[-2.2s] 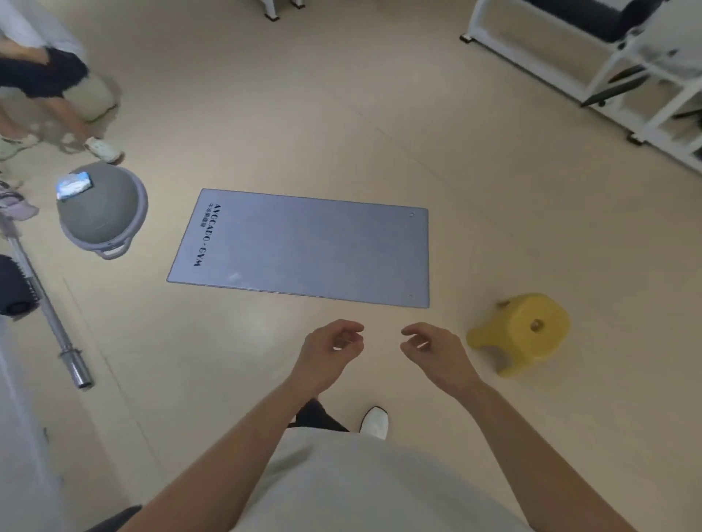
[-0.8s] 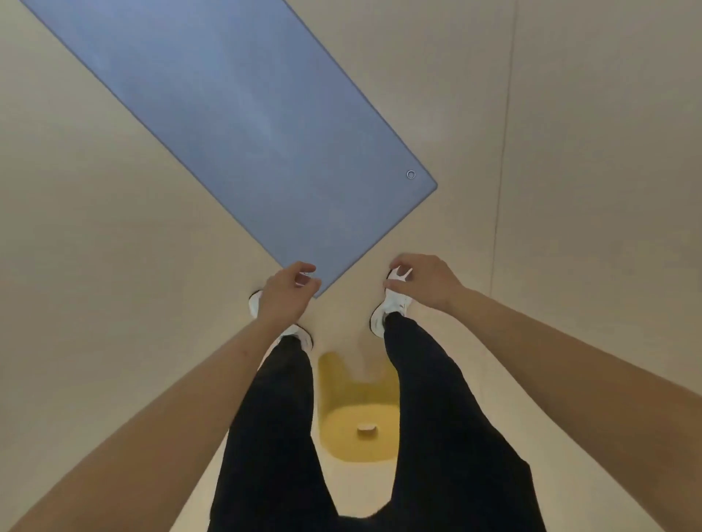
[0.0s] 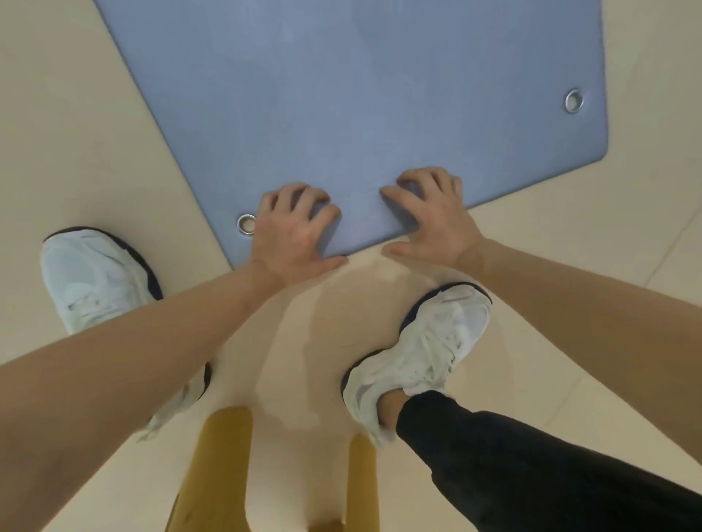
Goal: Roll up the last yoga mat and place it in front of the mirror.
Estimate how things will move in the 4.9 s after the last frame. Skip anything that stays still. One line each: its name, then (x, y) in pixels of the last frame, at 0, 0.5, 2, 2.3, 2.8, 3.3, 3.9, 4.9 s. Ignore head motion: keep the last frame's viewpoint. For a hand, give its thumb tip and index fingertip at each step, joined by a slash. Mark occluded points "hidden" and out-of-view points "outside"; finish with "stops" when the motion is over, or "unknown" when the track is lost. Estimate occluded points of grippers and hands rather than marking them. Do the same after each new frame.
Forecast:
blue yoga mat with black underside: (351, 88) outside outside outside (201, 2) (212, 27) (227, 82) (236, 144)
left hand: (344, 256)/(326, 209) (334, 226)/(313, 237) unknown
right hand: (388, 251)/(389, 192) (407, 218)/(417, 199) unknown

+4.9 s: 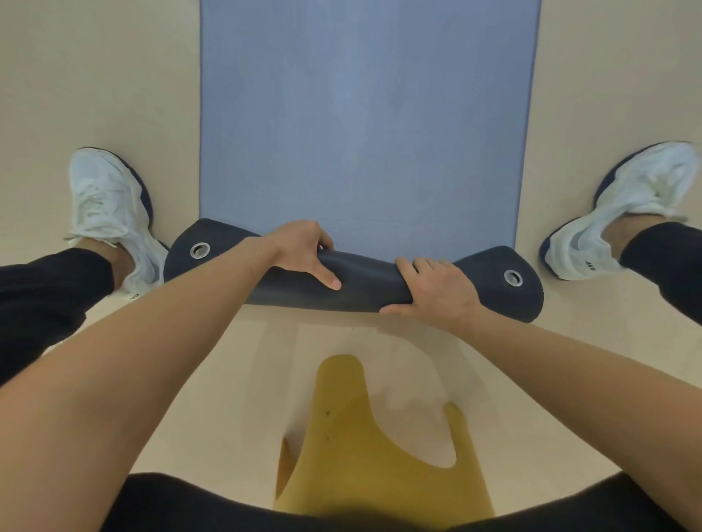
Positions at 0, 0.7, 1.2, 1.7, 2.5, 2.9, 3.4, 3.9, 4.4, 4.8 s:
blue yoga mat with black underside: (360, 154) (365, 139) (363, 141) (362, 142) (370, 95) (369, 55) (373, 21) outside (383, 71) (368, 162)
left hand: (339, 285)/(329, 266) (342, 287)/(331, 221) (349, 254)/(342, 191) (349, 250)/(337, 212) (348, 227)/(337, 173) (354, 163)/(349, 134) (349, 186)/(346, 106) (362, 133)/(356, 74) (388, 212)/(374, 175) (376, 305)/(357, 263)
right hand: (382, 307)/(407, 266) (377, 241)/(400, 214) (405, 250)/(419, 196) (398, 268)/(417, 216) (398, 197)/(407, 161) (381, 201)/(408, 143) (388, 138)/(402, 96) (399, 149)/(420, 82) (426, 217)/(435, 173) (416, 305)/(421, 266)

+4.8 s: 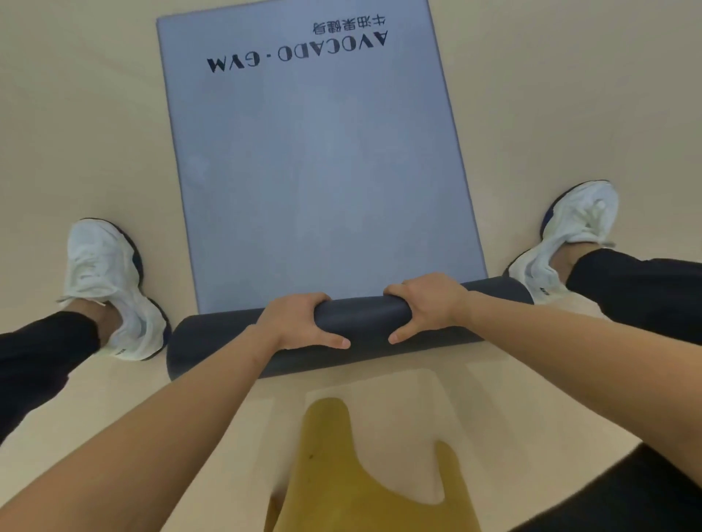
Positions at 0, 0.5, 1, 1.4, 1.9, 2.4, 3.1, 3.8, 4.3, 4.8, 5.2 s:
blue yoga mat with black underside: (335, 214) (335, 207) (334, 187) (331, 175) (322, 159) (314, 143) (319, 117) (321, 75) (323, 113) (333, 287) (333, 280)
left hand: (350, 341)/(333, 304) (357, 330)/(344, 275) (351, 261)/(340, 224) (336, 237)/(322, 206) (327, 193)/(304, 169) (317, 116)/(303, 112) (326, 115)/(308, 104) (337, 110)/(319, 43) (336, 150)/(319, 102) (352, 327)/(334, 274) (358, 336)/(344, 266)
right hand: (388, 338)/(392, 302) (376, 265)/(383, 226) (370, 295)/(377, 239) (362, 258)/(373, 206) (355, 169)/(371, 134) (350, 162)/(362, 129) (360, 106)/(372, 92) (354, 83)/(361, 39) (363, 141)/(371, 99) (382, 312)/(381, 269) (383, 265)/(397, 213)

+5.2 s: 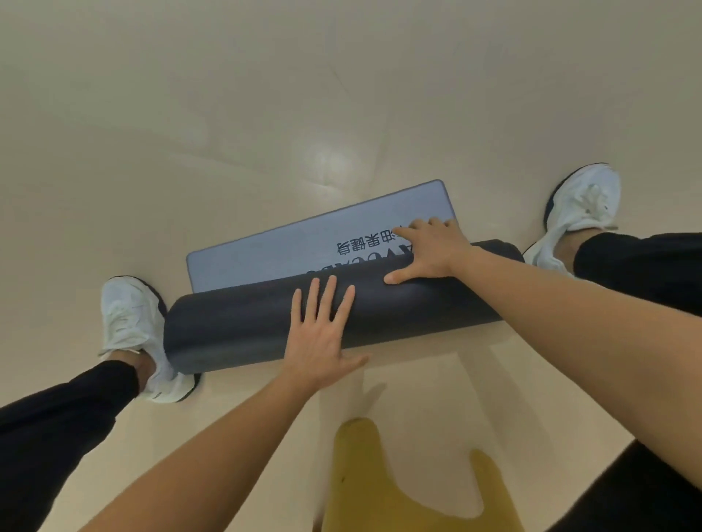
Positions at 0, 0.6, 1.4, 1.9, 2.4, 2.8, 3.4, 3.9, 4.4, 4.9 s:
blue yoga mat with black underside: (340, 302) (343, 269) (337, 230) (328, 197) (307, 242) (235, 292) (174, 305) (178, 294) (126, 303) (150, 309)
left hand: (371, 353)/(348, 287) (365, 276)/(344, 231) (395, 243)/(365, 189) (379, 176)/(363, 155) (392, 274)/(387, 200) (389, 339)/(288, 239) (287, 299)/(188, 205) (244, 314)/(192, 203) (154, 355)/(56, 289) (217, 380)/(116, 312)
right hand: (386, 280)/(394, 229) (408, 259)/(414, 228) (462, 199)/(485, 167) (452, 173)/(487, 132) (443, 205)/(474, 143) (365, 226)/(375, 133) (303, 280)/(284, 178) (280, 239)/(251, 185) (196, 231)/(183, 189) (199, 250)/(196, 209)

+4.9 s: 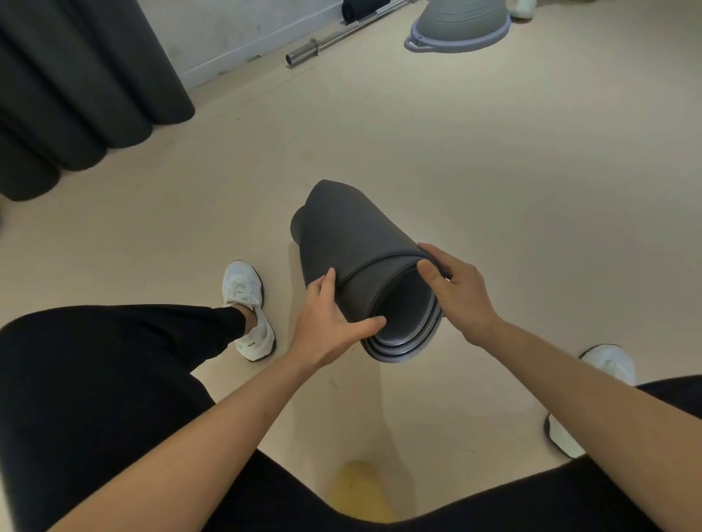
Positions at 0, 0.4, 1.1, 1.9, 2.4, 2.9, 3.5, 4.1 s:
blue yoga mat with black underside: (367, 272) (362, 260) (338, 121) (328, 19) outside outside outside outside
left hand: (386, 318)/(332, 268) (337, 256)/(327, 237) (296, 91)/(308, 114) (299, 13)/(296, 40) outside outside outside outside
right hand: (418, 257)/(415, 242) (406, 254)/(403, 208) (369, 60)/(372, 56) (364, 8)/outside outside outside outside outside

